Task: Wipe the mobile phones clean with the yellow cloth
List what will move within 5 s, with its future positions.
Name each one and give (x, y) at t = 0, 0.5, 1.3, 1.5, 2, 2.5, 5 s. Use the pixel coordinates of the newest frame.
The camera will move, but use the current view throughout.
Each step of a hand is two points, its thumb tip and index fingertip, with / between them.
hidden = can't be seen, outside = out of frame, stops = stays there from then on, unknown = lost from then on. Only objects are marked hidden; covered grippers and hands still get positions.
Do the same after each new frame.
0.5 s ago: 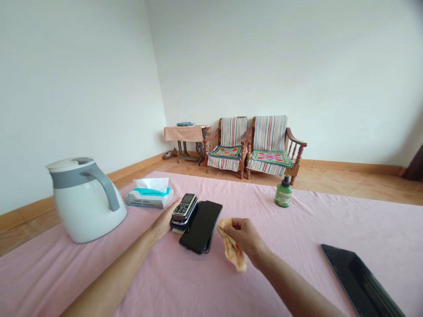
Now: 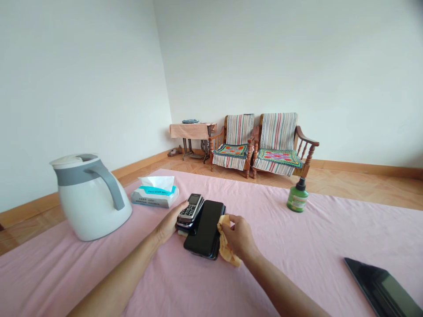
yellow cloth: (227, 242) (228, 247) outside outside outside outside outside
black smartphone: (383, 289) (383, 289) outside outside outside outside (215, 220)
left hand: (189, 203)/(196, 207) (194, 204)/(200, 209) (316, 293)/(294, 268) (314, 291)/(293, 273) (297, 278)/(303, 284) outside/(320, 302) (221, 266)/(228, 239)
right hand: (224, 224)/(218, 228) (227, 232)/(223, 236) (386, 290)/(374, 290) (373, 292)/(363, 298) (362, 303)/(345, 308) (354, 307)/outside (338, 307)/outside

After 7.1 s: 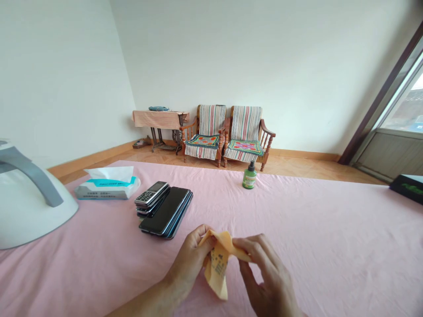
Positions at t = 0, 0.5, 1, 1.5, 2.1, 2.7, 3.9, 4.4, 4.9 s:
yellow cloth: (220, 258) (224, 244) (237, 252) (235, 240) (262, 274) (237, 275) (227, 248) (231, 250) (235, 247)
left hand: (223, 233)/(217, 242) (216, 230)/(220, 230) (213, 225)/(209, 213) (224, 246)/(216, 214) (226, 240)/(239, 234) (238, 265)/(248, 252) (217, 238)/(220, 237) (218, 229)/(213, 242) (244, 271)/(257, 265)
right hand: (244, 259)/(232, 248) (233, 269)/(220, 260) (258, 224)/(252, 218) (255, 228)/(250, 218) (259, 249)/(241, 229) (250, 232)/(237, 224) (244, 238)/(239, 236) (248, 232)/(244, 241) (233, 255)/(225, 246)

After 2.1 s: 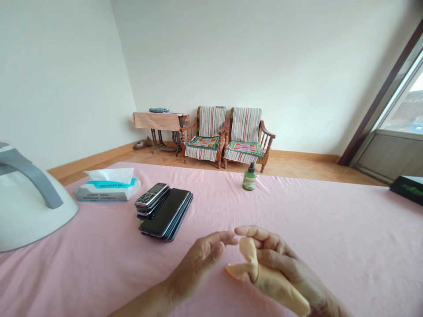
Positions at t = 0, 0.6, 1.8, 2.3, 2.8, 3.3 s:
yellow cloth: (263, 276) (238, 277) (227, 250) (231, 252) (236, 249) (222, 244)
left hand: (226, 241)/(239, 236) (238, 267)/(248, 254) (217, 239)/(220, 239) (219, 230)/(213, 244) (244, 273)/(257, 267) (221, 237)/(229, 231)
right hand: (259, 251)/(241, 230) (250, 233)/(237, 226) (245, 240)/(239, 238) (248, 234)/(244, 243) (234, 257)/(226, 248) (251, 233)/(244, 226)

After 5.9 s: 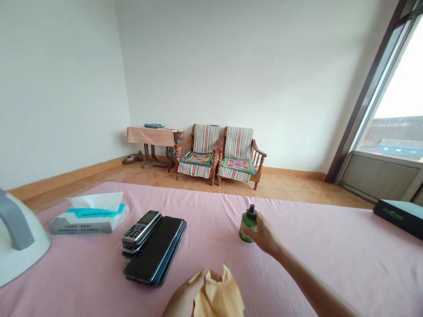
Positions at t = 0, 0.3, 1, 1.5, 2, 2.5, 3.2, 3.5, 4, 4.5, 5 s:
yellow cloth: (218, 297) (219, 303) (216, 306) (235, 316) (240, 303) (252, 313) (243, 315) outside outside outside outside
green spray bottle: (249, 225) (266, 258) (270, 262) stops
left hand: (209, 268)/(214, 279) (212, 270)/(219, 277) (213, 269)/(227, 275) (231, 303)/(241, 297) (221, 292)/(220, 259) (227, 301)/(233, 297) (205, 269)/(220, 291) (234, 315)/(229, 304) (227, 295)/outside (224, 291)/outside (239, 316)/outside
right hand: (242, 225)/(245, 214) (260, 259)/(260, 242) outside/(222, 310) (255, 288)/(250, 316) (259, 284)/(256, 316) (260, 279)/(261, 307) (258, 290)/(259, 315) (254, 293)/outside (257, 288)/(259, 313) (255, 291)/(258, 316) (256, 284)/(258, 308)

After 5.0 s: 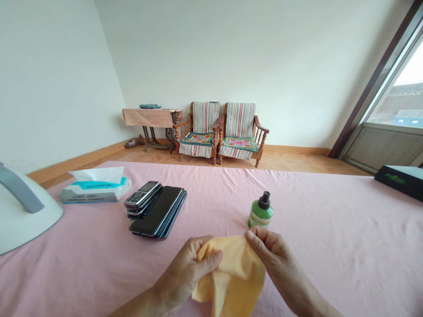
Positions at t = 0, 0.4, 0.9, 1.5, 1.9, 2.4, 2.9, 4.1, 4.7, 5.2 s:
yellow cloth: (232, 274) (221, 262) (224, 261) (221, 250) (221, 262) (223, 269) (222, 260) (231, 263) (221, 272) (243, 266)
left hand: (228, 255)/(232, 260) (208, 226)/(226, 239) (204, 222)/(217, 232) (196, 217)/(205, 231) (202, 222)/(195, 259) (206, 227)/(196, 272) (212, 232)/(216, 243) (233, 257)/(240, 256) (220, 259)/(213, 268) (215, 260)/(208, 268)
right hand: (246, 232)/(248, 251) (245, 237)/(249, 266) (249, 229)/(247, 243) (256, 233)/(254, 250) (248, 235)/(247, 270) (236, 245)/(227, 254) (234, 260)/(234, 246) (248, 245)/(247, 246) (246, 245)/(239, 238) (254, 227)/(252, 237)

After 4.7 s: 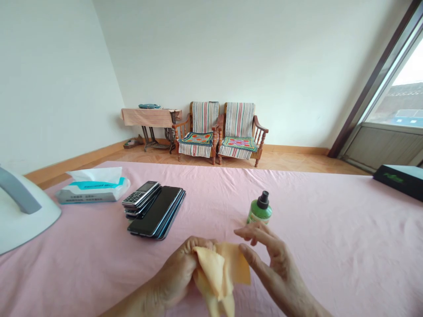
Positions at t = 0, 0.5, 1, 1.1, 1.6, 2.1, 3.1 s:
yellow cloth: (219, 272) (241, 266) (243, 276) (234, 281) (217, 249) (213, 245) (223, 213)
green spray bottle: (260, 211) (260, 211) (260, 211) (260, 211) (260, 211) (249, 219) (252, 226)
left hand: (218, 259)/(211, 268) (213, 260)/(206, 268) (235, 263)/(236, 273) (228, 251)/(225, 267) (213, 228)/(216, 239) (211, 229)/(219, 229) (221, 199)/(223, 201)
right hand: (244, 245)/(238, 238) (252, 227)/(250, 237) (241, 242)/(240, 252) (241, 237)/(240, 250) (268, 213)/(278, 195) (243, 211)/(256, 186) (245, 219)/(259, 198)

